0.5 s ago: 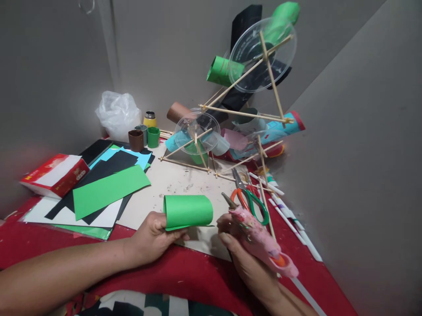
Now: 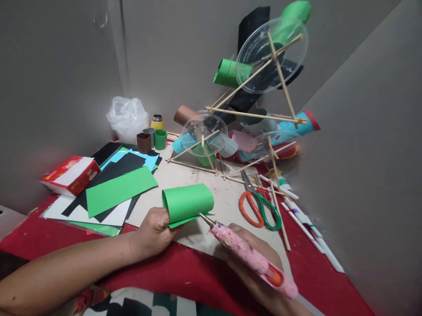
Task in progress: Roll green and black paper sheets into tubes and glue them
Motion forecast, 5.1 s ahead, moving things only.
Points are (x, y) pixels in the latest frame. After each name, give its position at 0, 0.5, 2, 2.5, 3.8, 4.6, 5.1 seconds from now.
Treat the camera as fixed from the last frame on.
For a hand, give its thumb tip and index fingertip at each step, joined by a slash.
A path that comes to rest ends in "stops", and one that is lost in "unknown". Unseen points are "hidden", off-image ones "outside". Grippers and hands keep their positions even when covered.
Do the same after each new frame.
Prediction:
green paper tube: (188, 204) (188, 204) (191, 208) (189, 206) (184, 199) (182, 197) (181, 196)
pink hot glue gun: hidden (235, 260) (228, 261) (231, 257) (238, 247) hidden hidden
left hand: (183, 221)/(186, 231) (174, 221)/(178, 232) (177, 223)/(181, 236) (180, 220)/(178, 234) (182, 217)/(181, 222) (181, 214)/(185, 216) (181, 213)/(183, 217)

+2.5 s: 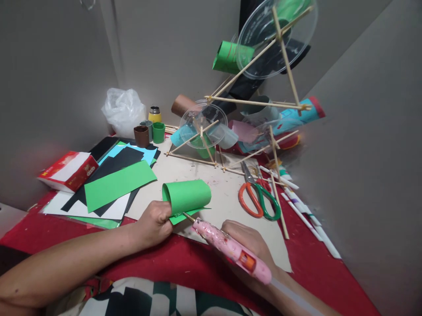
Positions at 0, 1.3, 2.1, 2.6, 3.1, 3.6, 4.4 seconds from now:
green paper tube: (187, 198) (182, 192) (180, 189) (179, 189) (176, 181) (183, 191) (201, 212)
pink hot glue gun: (229, 248) (236, 238) hidden hidden hidden (221, 203) (226, 195)
left hand: (178, 212)/(177, 226) (181, 209)/(180, 215) (179, 207)/(184, 208) (179, 206)/(181, 209) (177, 198)/(181, 201) (184, 205)/(188, 211) (198, 232)/(203, 238)
right hand: (218, 235)/(228, 253) (222, 229)/(240, 246) unknown

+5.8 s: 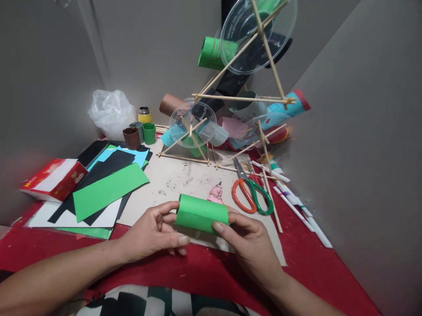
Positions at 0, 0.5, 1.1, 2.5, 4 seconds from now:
green paper tube: (202, 215) (203, 214) (203, 215) (198, 216) (207, 206)
left hand: (191, 241)/(190, 211) (181, 216)/(180, 216) (184, 222)/(180, 229) (188, 223)/(184, 229) (175, 215)/(181, 206)
right hand: (212, 224)/(211, 229) (212, 225)/(211, 230) (206, 229)/(202, 222) (213, 221)/(212, 230) (225, 205)/(218, 201)

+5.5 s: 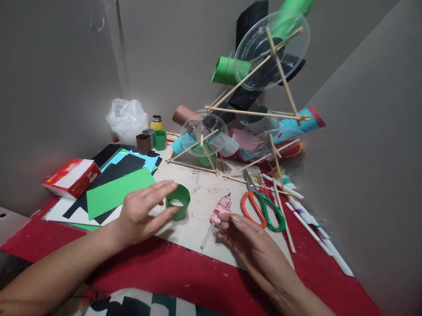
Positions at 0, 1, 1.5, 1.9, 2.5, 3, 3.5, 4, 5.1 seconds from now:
green paper tube: (178, 202) (179, 196) (195, 210) (216, 209) (210, 216) (208, 217) (209, 220) (214, 220) (219, 227)
left hand: (173, 210)/(179, 187) (183, 197)/(181, 182) (200, 216)/(185, 180) (195, 209)/(179, 172) (198, 216)/(191, 223) (200, 221)/(195, 228) (204, 230)/(202, 231) (202, 224)/(196, 234) (206, 233)/(194, 243)
right hand: (232, 216)/(220, 215) (226, 222)/(214, 222) (224, 229)/(221, 236) (240, 222)/(239, 232) (228, 231)/(226, 240) (224, 233)/(222, 237) (223, 233)/(221, 241) (222, 232)/(220, 241) (220, 236)/(213, 235)

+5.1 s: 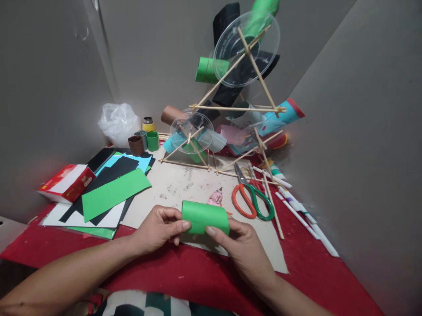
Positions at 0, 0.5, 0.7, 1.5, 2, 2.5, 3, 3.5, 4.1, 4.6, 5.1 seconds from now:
green paper tube: (205, 219) (206, 224) (207, 222) (198, 214) (191, 214) (189, 215) (193, 214) (164, 188) (164, 191) (164, 189) (163, 187)
left hand: (193, 225)/(184, 236) (197, 233)/(193, 241) (196, 231)/(193, 236) (185, 216)/(181, 225) (190, 223)/(191, 221) (190, 225)/(191, 227) (186, 218)/(190, 219) (168, 199)/(160, 203) (165, 193)/(150, 158) (175, 204)/(159, 165) (173, 191)/(157, 161)
right hand: (205, 227)/(201, 227) (202, 231)/(199, 230) (204, 229)/(201, 229) (220, 215)/(211, 225) (210, 223)/(206, 233) (207, 226)/(205, 234) (209, 226)/(208, 227) (210, 219)/(206, 217) (215, 215)/(210, 215) (213, 219)/(209, 220) (214, 220)/(208, 221)

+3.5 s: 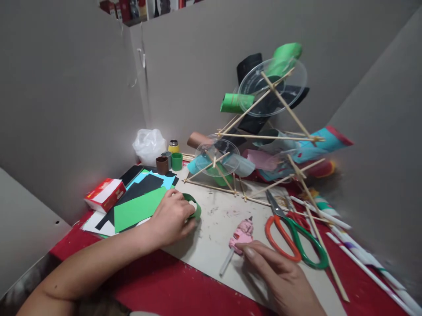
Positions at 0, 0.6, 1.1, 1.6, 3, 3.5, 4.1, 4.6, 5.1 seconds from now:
green paper tube: (192, 208) (191, 211) (191, 209) (191, 207) (240, 225) (237, 232) (239, 233) (236, 236) (239, 237)
left hand: (195, 219)/(188, 223) (193, 213)/(179, 177) (201, 227)/(186, 184) (201, 212)/(185, 180) (217, 201)/(212, 188) (224, 217)/(215, 224) (226, 222)/(214, 229) (230, 230)/(227, 234) (235, 231)/(226, 245)
right hand: (242, 250)/(236, 248) (248, 247)/(242, 246) (247, 251)/(241, 251) (247, 252)/(240, 252) (258, 243)/(262, 258) (255, 245)/(257, 270) (255, 246)/(263, 270) (252, 247)/(263, 273) (252, 246)/(246, 252)

